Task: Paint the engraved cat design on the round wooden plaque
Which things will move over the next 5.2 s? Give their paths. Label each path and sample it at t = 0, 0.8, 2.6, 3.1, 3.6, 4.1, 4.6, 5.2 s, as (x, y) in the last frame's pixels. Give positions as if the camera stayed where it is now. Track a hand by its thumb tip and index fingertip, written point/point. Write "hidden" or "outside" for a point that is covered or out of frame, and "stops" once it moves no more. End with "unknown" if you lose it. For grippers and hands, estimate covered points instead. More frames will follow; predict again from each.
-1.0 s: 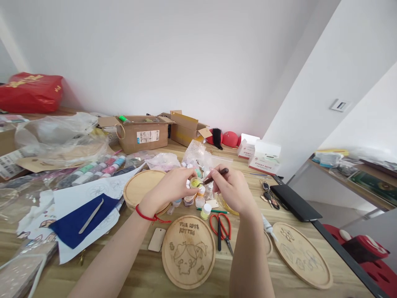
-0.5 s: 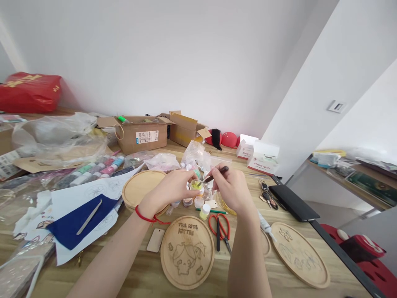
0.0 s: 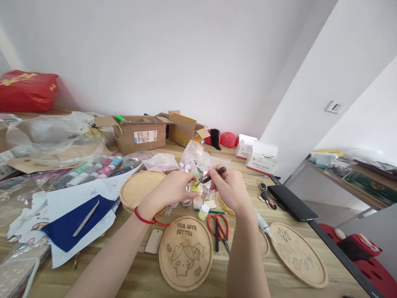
dark-handled paint tool: (214, 175) (211, 174) (213, 178) (209, 179) (208, 174) (214, 169) (217, 169) (221, 167)
small cup of yellow-green paint: (195, 186) (195, 185) (194, 187) (193, 186) (197, 189) (193, 183) (194, 177) (197, 175)
left hand: (198, 192)/(196, 186) (197, 191)/(196, 185) (196, 194)/(199, 184) (195, 194)/(197, 186) (198, 196)/(198, 191) (195, 190)/(197, 181) (200, 183)/(198, 173) (203, 184)/(201, 166)
right hand: (210, 169)/(207, 181) (205, 170)/(202, 179) (208, 178)/(203, 182) (203, 172)/(206, 188) (203, 159)/(206, 178) (208, 163)/(211, 173) (214, 161)/(212, 156) (213, 160)/(209, 160)

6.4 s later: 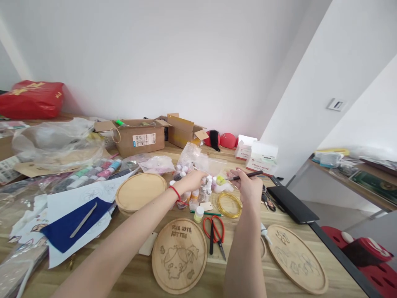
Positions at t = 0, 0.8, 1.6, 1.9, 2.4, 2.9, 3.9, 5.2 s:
dark-handled paint tool: (247, 175) (244, 173) (234, 171) (234, 172) (234, 171) (233, 171) (230, 170) (229, 171)
small cup of yellow-green paint: (220, 180) (218, 180) (209, 180) (209, 180) (209, 180) (208, 180) (206, 180) (205, 182)
small clear bottle: hidden (180, 173) (167, 191) (167, 193) (165, 191) (164, 190) (169, 194) (167, 189)
white bottle cap: hidden (174, 167) (171, 177) (173, 178) (170, 174) (169, 174) (175, 177) (171, 173)
right hand: (236, 171)/(236, 169) (233, 170)/(233, 167) (224, 168)/(223, 165) (224, 168)/(223, 165) (223, 168)/(222, 165) (223, 168)/(222, 165) (221, 168)/(218, 165) (220, 169)/(217, 166)

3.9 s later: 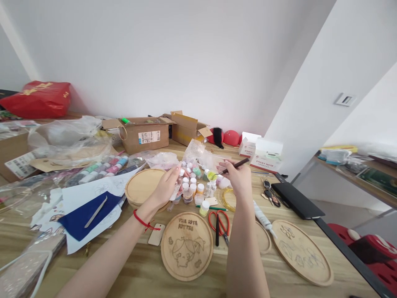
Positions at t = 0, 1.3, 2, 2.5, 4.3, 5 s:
small clear bottle: (176, 187) (173, 183) (172, 181) (171, 179) hidden (143, 169)
white bottle cap: (182, 171) (177, 167) (175, 167) (174, 165) (151, 191) (151, 182)
left hand: (182, 166)/(185, 177) (184, 166)/(180, 172) (184, 167)/(176, 169) (181, 165)/(179, 170) unknown

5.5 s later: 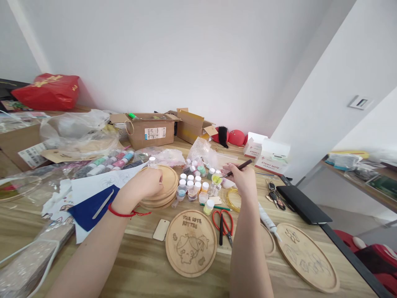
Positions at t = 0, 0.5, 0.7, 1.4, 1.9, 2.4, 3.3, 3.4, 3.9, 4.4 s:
small clear bottle: (153, 164) (153, 164) (153, 164) (153, 164) (149, 162) (157, 167) (151, 169) (150, 168) (151, 171) (159, 172)
left hand: (160, 185)/(159, 188) (167, 180)/(166, 181) (167, 182)/(166, 180) (159, 168)/(153, 151) (160, 155)/(159, 152) (168, 150)/(169, 163) (159, 146)/(166, 167) (159, 145)/(165, 167) (167, 171)/(156, 176) (167, 181)/(163, 178)

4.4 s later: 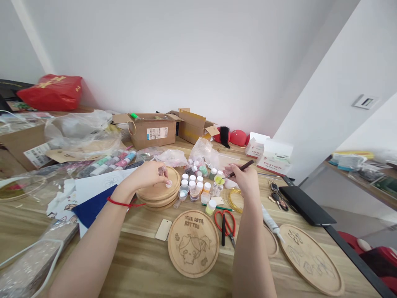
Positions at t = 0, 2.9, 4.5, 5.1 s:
dark-handled paint tool: (241, 168) (237, 169) (232, 168) (216, 171)
small cup of yellow-green paint: (219, 180) (216, 181) (210, 182) (198, 192)
small clear bottle: (162, 172) (158, 174) (158, 171) (183, 183)
white tissue: hidden (74, 180) (92, 180) (92, 180)
left hand: (170, 181)/(166, 178) (82, 158)/(64, 168) (164, 172)/(155, 173) (186, 189)/(191, 181)
right hand: (231, 166)/(228, 166) (228, 166)/(225, 166) (222, 166)/(219, 165) (205, 173)/(204, 167)

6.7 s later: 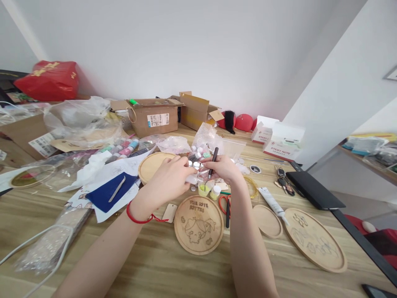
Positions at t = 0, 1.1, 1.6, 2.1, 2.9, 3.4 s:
small clear bottle: (194, 179) (194, 179) (194, 178) (195, 178) (163, 158) (162, 158)
left hand: (185, 181)/(194, 177) (185, 180)/(194, 178) (185, 179)/(195, 178) (188, 179)/(199, 175) (166, 159)/(158, 157) (164, 160)/(159, 151)

